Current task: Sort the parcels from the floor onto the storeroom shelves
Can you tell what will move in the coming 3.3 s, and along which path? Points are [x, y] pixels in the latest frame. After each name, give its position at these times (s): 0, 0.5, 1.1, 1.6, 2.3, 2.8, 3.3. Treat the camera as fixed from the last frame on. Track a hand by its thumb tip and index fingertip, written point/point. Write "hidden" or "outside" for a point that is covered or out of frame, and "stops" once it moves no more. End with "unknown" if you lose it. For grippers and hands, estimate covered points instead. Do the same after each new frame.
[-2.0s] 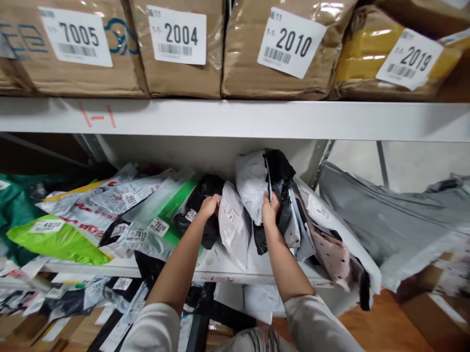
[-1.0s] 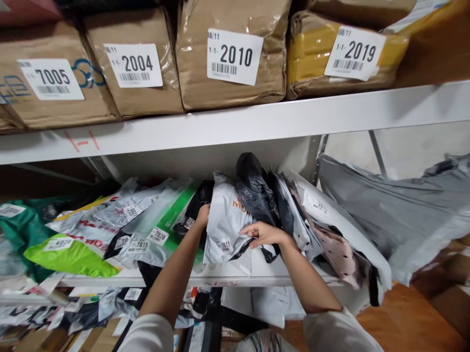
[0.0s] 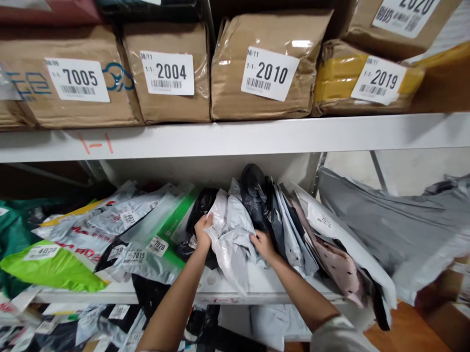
pale pinkish-white mailer: [224, 244] [224, 228] stops
light grey mailer with orange lettering: [240, 225] [234, 234] stops
dark grey plastic parcel: [256, 198] [258, 197] [248, 210] [254, 206] [245, 200] [248, 204] [248, 204]
thin black mailer: hidden [275, 223] [273, 209] [277, 210] [261, 207] stops
left hand: [213, 214]/[214, 223] [269, 199]/[249, 185] [250, 222]/[230, 208] [267, 238]/[258, 225] [253, 235]/[252, 224] [321, 263]/[297, 236] unknown
right hand: [251, 234]/[250, 241] [257, 260]/[257, 241] [274, 252]/[276, 225] [271, 225]/[277, 210] [251, 251]/[257, 228] [371, 265]/[371, 246] [368, 246]/[357, 234]

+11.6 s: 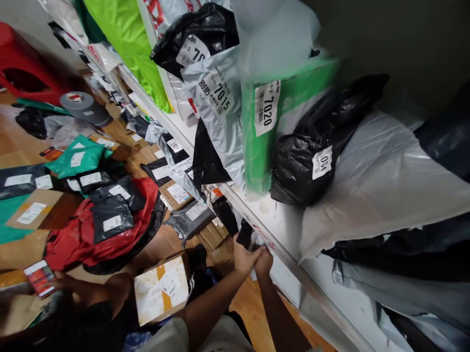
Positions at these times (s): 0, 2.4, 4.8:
right hand: [258, 246]/[257, 247] outside unknown

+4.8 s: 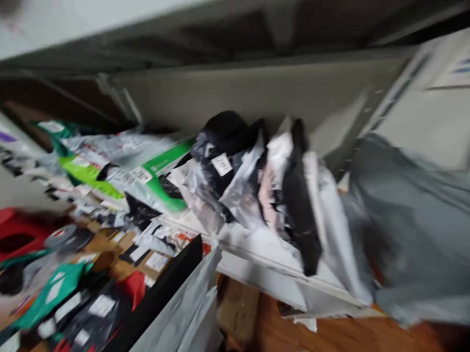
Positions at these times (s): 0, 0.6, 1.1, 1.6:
bunch of large grey and black mailers: hidden hidden [441, 223] [400, 208]

